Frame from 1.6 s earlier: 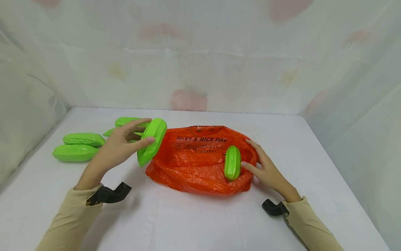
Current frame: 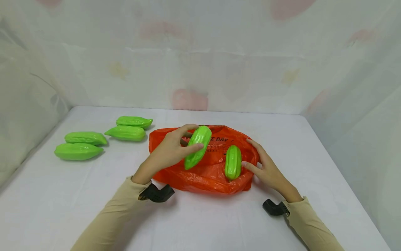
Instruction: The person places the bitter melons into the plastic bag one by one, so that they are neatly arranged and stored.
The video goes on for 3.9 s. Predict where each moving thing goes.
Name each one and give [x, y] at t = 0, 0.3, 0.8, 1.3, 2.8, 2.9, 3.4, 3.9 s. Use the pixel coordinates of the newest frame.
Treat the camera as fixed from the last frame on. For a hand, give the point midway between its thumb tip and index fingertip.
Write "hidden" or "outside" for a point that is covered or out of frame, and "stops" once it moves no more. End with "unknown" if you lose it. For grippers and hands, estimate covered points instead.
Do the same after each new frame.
green bitter melon: [198, 146] [203, 148] [213, 153] [217, 156] [222, 161] stops
left hand: [197, 136] [202, 137] [212, 144] [216, 146] [217, 156] [217, 157] [217, 157] [214, 156]

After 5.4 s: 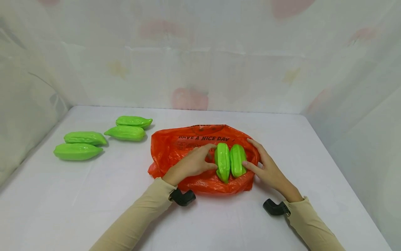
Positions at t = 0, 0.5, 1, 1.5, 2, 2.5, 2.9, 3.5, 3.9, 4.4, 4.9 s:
left hand: [213, 157] [212, 155] [208, 150] [203, 141] [190, 132] [179, 126] [174, 121] [156, 121] [151, 121] [139, 122] [132, 127]

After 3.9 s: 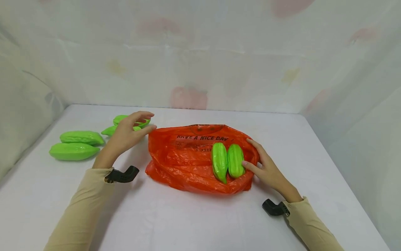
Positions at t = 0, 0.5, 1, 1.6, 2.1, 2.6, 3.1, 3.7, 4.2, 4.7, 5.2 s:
green bitter melon: [123, 132] [123, 132] [123, 132] [124, 132] [124, 132] [125, 133] [128, 135] [129, 135] [130, 133] [132, 130] [134, 127]
left hand: [149, 121] [137, 122] [130, 126] [126, 130] [124, 131] [125, 134] [129, 136] [129, 133] [129, 126] [131, 122] [133, 120]

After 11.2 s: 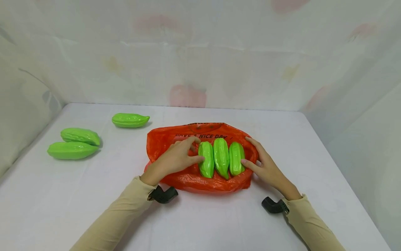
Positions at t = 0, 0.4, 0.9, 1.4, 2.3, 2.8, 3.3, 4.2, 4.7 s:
left hand: [198, 151] [197, 147] [195, 142] [190, 135] [165, 118] [150, 112] [141, 113] [132, 119] [129, 119]

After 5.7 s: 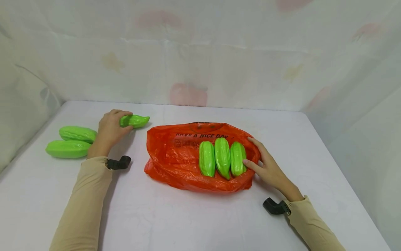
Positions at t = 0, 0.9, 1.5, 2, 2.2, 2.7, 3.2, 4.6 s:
green bitter melon: [131, 121] [131, 124] [132, 122] [132, 119] [134, 117] [137, 112] [140, 109] [162, 112]
left hand: [126, 121] [129, 123] [130, 122] [130, 118] [131, 116] [133, 112] [136, 108] [157, 110]

